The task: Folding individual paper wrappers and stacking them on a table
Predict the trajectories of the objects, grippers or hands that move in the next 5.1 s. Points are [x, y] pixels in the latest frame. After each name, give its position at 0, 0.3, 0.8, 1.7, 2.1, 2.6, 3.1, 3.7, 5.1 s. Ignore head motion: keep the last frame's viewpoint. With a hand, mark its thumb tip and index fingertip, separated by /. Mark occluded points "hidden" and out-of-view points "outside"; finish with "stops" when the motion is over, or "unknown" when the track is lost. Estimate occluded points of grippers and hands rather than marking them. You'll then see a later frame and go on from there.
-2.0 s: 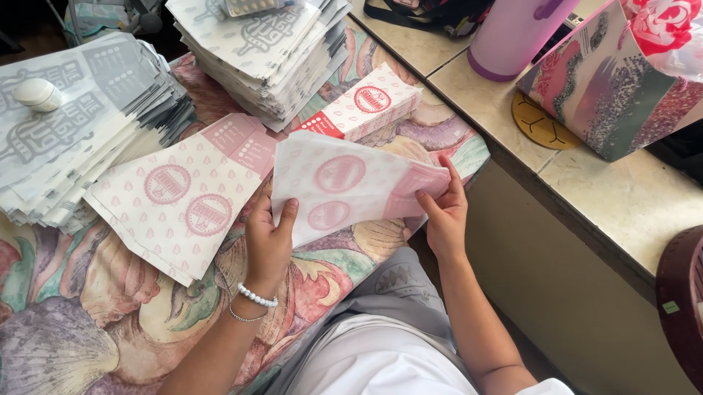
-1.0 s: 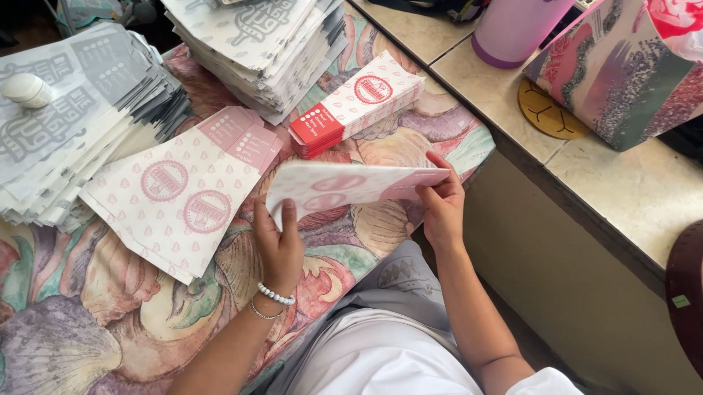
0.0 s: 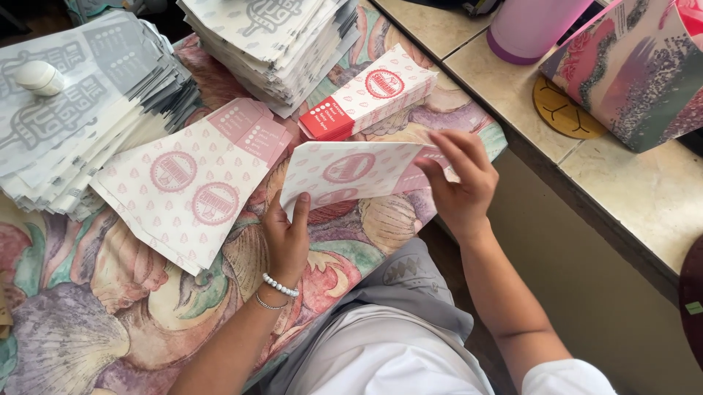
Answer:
red and white paper wrapper: [360, 173] [357, 176] [354, 176] [368, 235] [366, 235] [365, 233] [364, 234] [366, 234] [373, 235]
left hand: [308, 193]/[312, 191] [306, 194]/[310, 190] [307, 195]/[314, 193] [310, 186]/[320, 186] [307, 188]/[314, 191] [302, 189]/[312, 186] [309, 193]/[312, 194] [296, 200]/[306, 191] [324, 218]/[347, 185]
right hand: [413, 160]/[431, 135] [374, 143]/[372, 139] [372, 141]/[373, 142] [348, 185]/[346, 187] [358, 184]/[352, 191] [353, 188]/[341, 189] [356, 193]/[334, 191] [355, 189]/[331, 195] [419, 188]/[399, 186]

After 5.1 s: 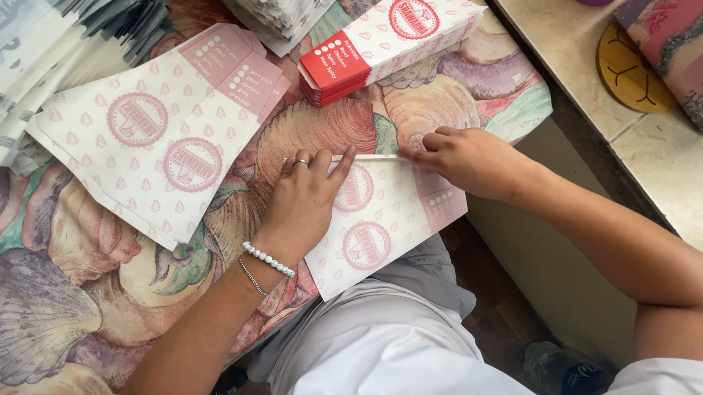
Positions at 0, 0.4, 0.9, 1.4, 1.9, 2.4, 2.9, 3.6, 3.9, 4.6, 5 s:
left hand: [321, 190]/[351, 152] [321, 194]/[351, 161] [325, 189]/[351, 161] [346, 189]/[364, 164] [371, 189]/[387, 157] [377, 187]/[403, 160] [332, 185]/[339, 162] [341, 197]/[343, 161] [344, 194]/[351, 159] [357, 195]/[368, 155] [362, 194]/[370, 154]
right hand: [436, 161]/[412, 157] [434, 162]/[398, 161] [425, 162]/[382, 158] [428, 167]/[425, 167] [442, 168]/[437, 164] [438, 174]/[420, 160] [439, 177]/[412, 158] [435, 188]/[416, 162] [428, 182]/[410, 157] [422, 177]/[409, 154] [433, 176]/[426, 160]

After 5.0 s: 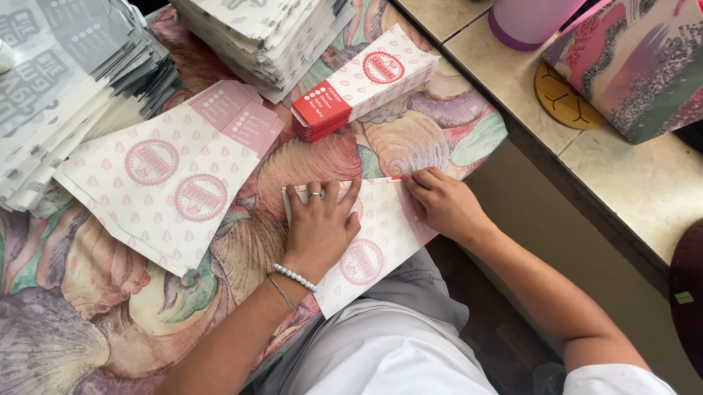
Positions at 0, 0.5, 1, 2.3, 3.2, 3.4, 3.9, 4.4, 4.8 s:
red and white paper wrapper: [369, 230] [368, 230] [366, 231] [369, 229] [375, 147] [420, 180] [396, 180] stops
left hand: [354, 215]/[358, 179] [353, 216]/[356, 180] [339, 221]/[335, 185] [373, 198]/[368, 190] [333, 160]/[338, 160] [292, 168]/[303, 144] [323, 178]/[324, 172] [313, 184]/[318, 177] [311, 193]/[319, 189]
right hand: [415, 195]/[407, 182] [412, 197]/[394, 177] [414, 198]/[383, 176] [443, 184]/[422, 165] [409, 133]/[410, 135] [421, 135]/[426, 128] [371, 154]/[369, 148] [364, 252]/[353, 243] [359, 258]/[336, 242]

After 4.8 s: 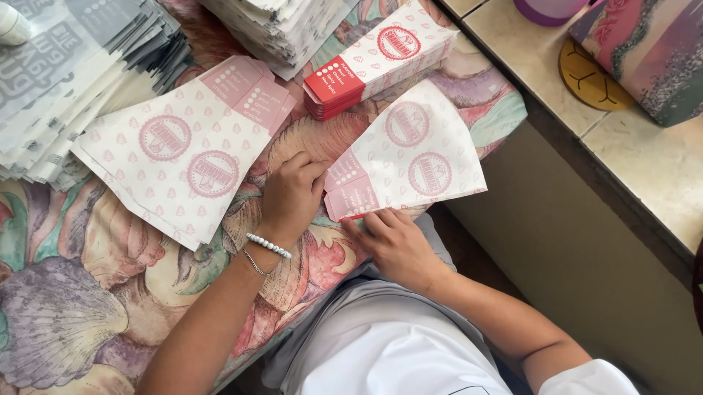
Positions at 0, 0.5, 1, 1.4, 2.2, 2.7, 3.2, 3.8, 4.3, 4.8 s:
red and white paper wrapper: [404, 159] [398, 148] [391, 150] [402, 152] [406, 156] [404, 162] [400, 163] [403, 162] [403, 163] [409, 158]
left hand: [322, 172]/[330, 168] [315, 166]/[321, 162] [308, 158]/[316, 152] [329, 190]/[340, 188] [337, 205]/[342, 204] [336, 207]/[339, 205] [334, 203]/[335, 201] [333, 205]/[342, 195] [332, 207]/[341, 198] [335, 211]/[345, 199]
right hand: [369, 238]/[346, 222] [388, 226]/[374, 209] [441, 121]/[448, 108] [468, 127]/[473, 95] [370, 214]/[367, 207] [369, 197]/[368, 198] [393, 195]/[389, 192] [412, 192]/[405, 187] [431, 185]/[423, 180] [360, 178]/[353, 170]

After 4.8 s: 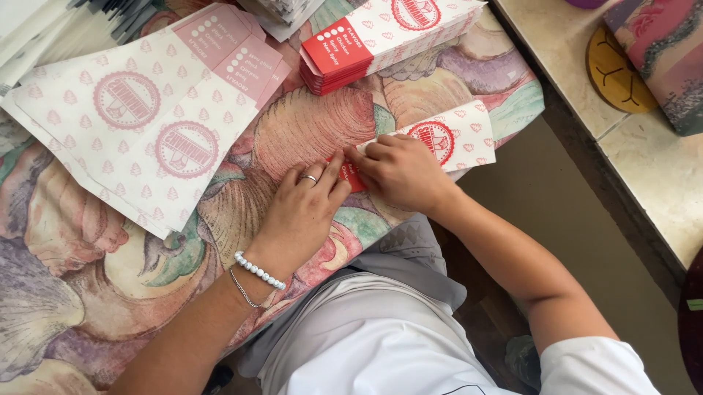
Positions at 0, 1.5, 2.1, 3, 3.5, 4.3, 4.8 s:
red and white paper wrapper: [415, 148] [406, 153] [405, 154] [399, 153] stops
left hand: [328, 202]/[340, 188] [357, 189]/[359, 188] [348, 190]/[376, 176] [363, 195]/[390, 176] [370, 196]/[407, 173] [367, 192]/[404, 175] [356, 177]/[352, 120]
right hand: [359, 166]/[351, 156] [460, 174]/[452, 169] [460, 175]/[453, 169] [436, 125]/[424, 120] [453, 180]/[440, 171] [449, 139]/[412, 122] [459, 117]/[466, 101]

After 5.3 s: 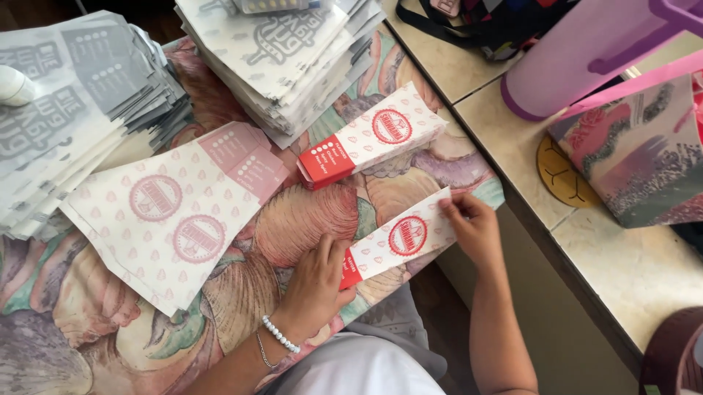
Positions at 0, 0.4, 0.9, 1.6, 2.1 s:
red and white paper wrapper: [393, 242] [386, 131] [378, 134] stops
left hand: [350, 286]/[350, 248] [351, 197]/[334, 139] [359, 190]/[331, 110] [181, 315]/[128, 285] [162, 291]/[159, 292]
right hand: [440, 200]/[441, 206] [426, 78]/[426, 81] [414, 81]/[427, 63] [207, 259]/[206, 259] [210, 238]/[214, 244]

